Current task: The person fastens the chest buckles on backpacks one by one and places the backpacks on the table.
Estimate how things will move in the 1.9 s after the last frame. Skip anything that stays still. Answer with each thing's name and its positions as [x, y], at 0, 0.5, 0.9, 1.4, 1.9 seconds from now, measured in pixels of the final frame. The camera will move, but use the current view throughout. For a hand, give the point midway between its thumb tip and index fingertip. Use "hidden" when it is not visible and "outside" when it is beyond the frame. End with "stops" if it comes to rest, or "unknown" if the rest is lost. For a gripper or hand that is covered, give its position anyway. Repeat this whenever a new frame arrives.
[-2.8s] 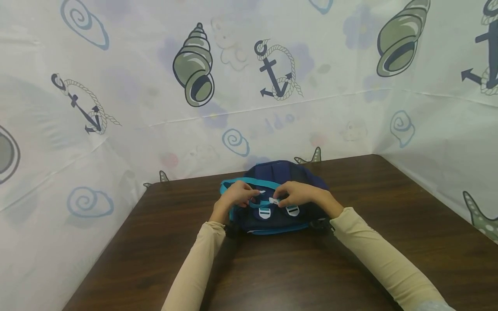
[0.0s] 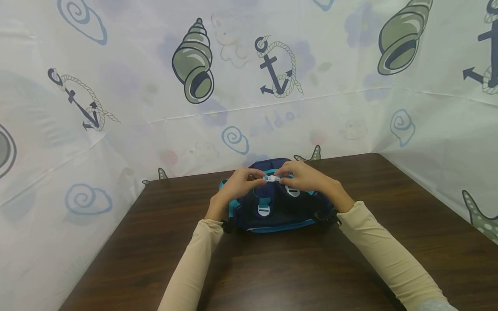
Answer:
left hand: [260, 180] [262, 180] [264, 187] [264, 191] [264, 198]
right hand: [271, 180] [269, 179] [271, 186] [271, 190] [270, 196]

